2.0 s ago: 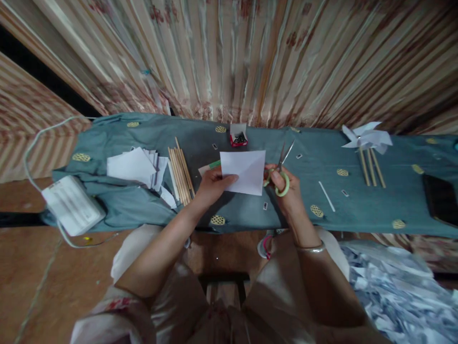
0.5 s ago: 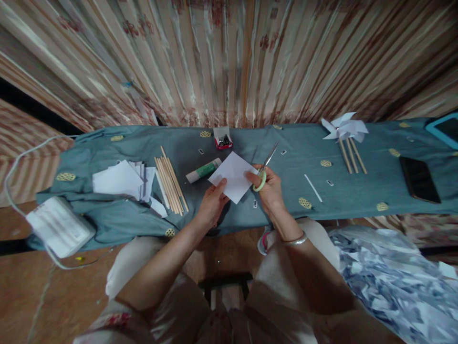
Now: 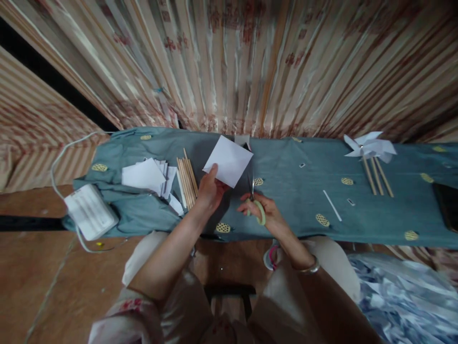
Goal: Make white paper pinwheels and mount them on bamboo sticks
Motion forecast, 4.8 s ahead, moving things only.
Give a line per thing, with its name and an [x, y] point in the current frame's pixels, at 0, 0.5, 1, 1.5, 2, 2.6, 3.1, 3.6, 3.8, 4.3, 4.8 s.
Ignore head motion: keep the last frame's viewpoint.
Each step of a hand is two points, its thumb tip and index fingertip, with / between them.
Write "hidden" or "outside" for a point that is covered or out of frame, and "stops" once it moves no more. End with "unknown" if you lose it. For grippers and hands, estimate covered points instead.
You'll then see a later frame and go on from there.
white paper square: [228, 161] [232, 161] [233, 162] [233, 162] [232, 162] [236, 166] stops
green-handled scissors: [253, 198] [244, 200] stops
left hand: [218, 162]/[222, 165] [222, 161]/[227, 165] [222, 160]/[229, 163] [222, 163]/[228, 165] [222, 165]/[227, 166] [225, 170]/[231, 171] stops
right hand: [243, 203]/[241, 201] [235, 212]/[236, 211] [234, 210]/[236, 209] stops

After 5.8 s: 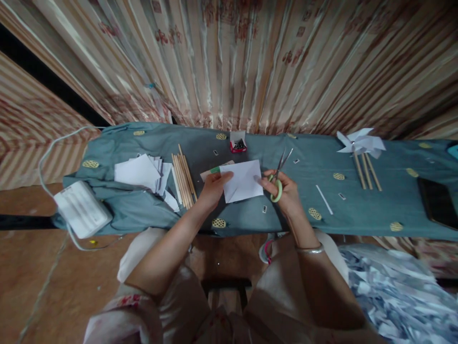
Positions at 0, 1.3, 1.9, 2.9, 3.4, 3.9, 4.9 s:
white paper square: [242, 181] [227, 164] stops
green-handled scissors: [277, 174] [252, 188] [242, 197] stops
left hand: [236, 173]/[234, 176] [223, 163]/[223, 165] [222, 161]/[223, 166] [222, 161]/[223, 167] [222, 164]/[224, 168] stops
right hand: [259, 181]/[264, 176] [243, 194]/[241, 195] [235, 209]/[238, 211] stops

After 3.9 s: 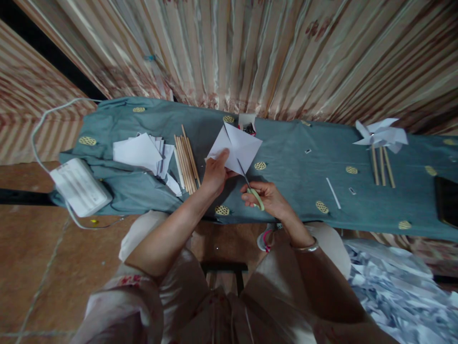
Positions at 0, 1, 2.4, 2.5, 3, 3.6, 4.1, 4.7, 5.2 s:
white paper square: [235, 148] [236, 149] [237, 151] [237, 152] [238, 152] [237, 152] [228, 143] [247, 170] [247, 156]
green-handled scissors: [248, 183] [248, 183] [249, 183] [249, 183] [249, 183] [249, 183] [259, 179] [281, 163] [281, 162]
left hand: [230, 148]/[230, 155] [229, 149]/[231, 153] [232, 151]/[233, 156] [233, 150]/[233, 156] [233, 150]/[234, 155] [233, 151]/[234, 154] [226, 141]/[223, 144] [244, 162]/[245, 165] [260, 172]/[258, 174]
right hand: [239, 198]/[243, 197] [238, 197]/[243, 197] [238, 196]/[243, 196] [238, 196]/[243, 196] [237, 195]/[243, 196] [237, 195]/[243, 196] [250, 191]/[251, 191] [262, 171]/[267, 168] [260, 166]/[265, 165]

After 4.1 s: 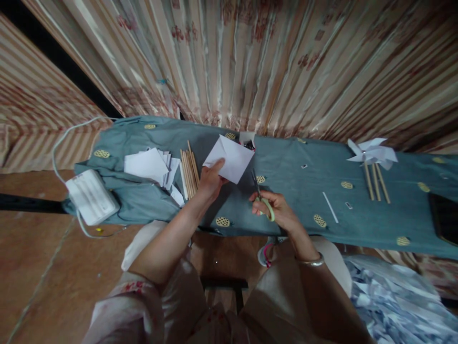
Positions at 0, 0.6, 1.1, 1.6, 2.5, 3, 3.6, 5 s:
white paper square: [230, 159] [247, 183] [248, 171] [235, 166] [233, 162] [233, 162] [233, 162] [236, 167]
green-handled scissors: [258, 192] [280, 177] [280, 176] [265, 182] [248, 195] stops
left hand: [228, 157]/[225, 159] [245, 176]/[245, 179] [259, 186]/[257, 187] [235, 166]/[236, 165] [230, 163]/[240, 163] [231, 163]/[239, 163] [229, 164]/[240, 163] [233, 169]/[241, 167]
right hand: [250, 204]/[251, 204] [261, 185]/[266, 182] [259, 180]/[264, 179] [254, 185]/[250, 189] [243, 204]/[243, 210] [241, 204]/[243, 210] stops

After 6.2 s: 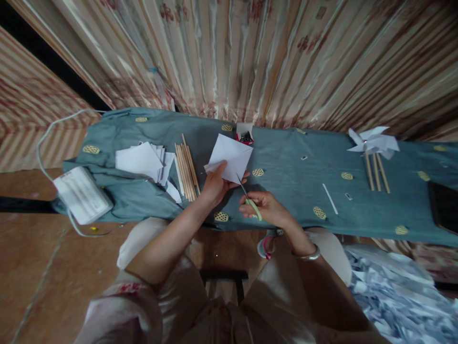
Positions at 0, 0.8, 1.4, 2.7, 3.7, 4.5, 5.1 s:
white paper square: [230, 160] [238, 176] [238, 176] [246, 180] [251, 191] stops
green-handled scissors: [246, 196] [289, 181] [289, 182] [292, 184] stops
green and white glue stick: hidden [221, 162] [221, 162] [221, 162] [221, 162] [223, 161] [260, 179]
white glue stick cap: [208, 168] [208, 168] [208, 168] [208, 168] [208, 168] [223, 179] [240, 191]
left hand: [228, 161]/[235, 159] [262, 200]/[267, 212] [216, 173]/[221, 158] [230, 180]/[236, 160] [245, 202]/[251, 192] [219, 170]/[215, 162] [254, 182]/[248, 192]
right hand: [237, 212]/[242, 207] [289, 191]/[298, 180] [293, 193]/[300, 183] [262, 183]/[262, 175] [258, 195]/[253, 185] [264, 188]/[260, 180] [258, 189]/[249, 183]

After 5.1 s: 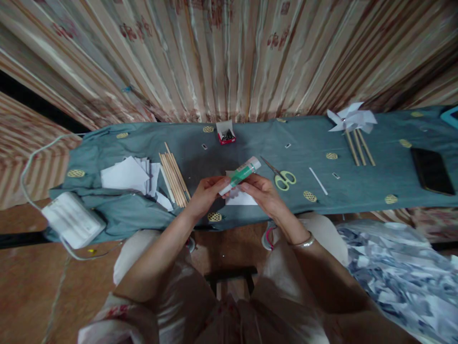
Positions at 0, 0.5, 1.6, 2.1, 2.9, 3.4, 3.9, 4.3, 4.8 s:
green and white glue stick: [243, 175] [258, 167] [260, 172] [256, 171] [250, 172] [244, 175] [244, 179] [245, 182] [251, 181]
white glue stick cap: [225, 190] [223, 188] [203, 170] stops
left hand: [235, 179]/[234, 189] [229, 176]/[231, 183] [242, 210]/[246, 195] stops
right hand: [241, 185]/[235, 181] [254, 168]/[253, 174] [247, 182]/[254, 183] [244, 182]/[252, 182] [240, 183]/[246, 180] [236, 187]/[242, 182] [237, 190]/[241, 185] [239, 193]/[240, 184] [244, 192]/[247, 185]

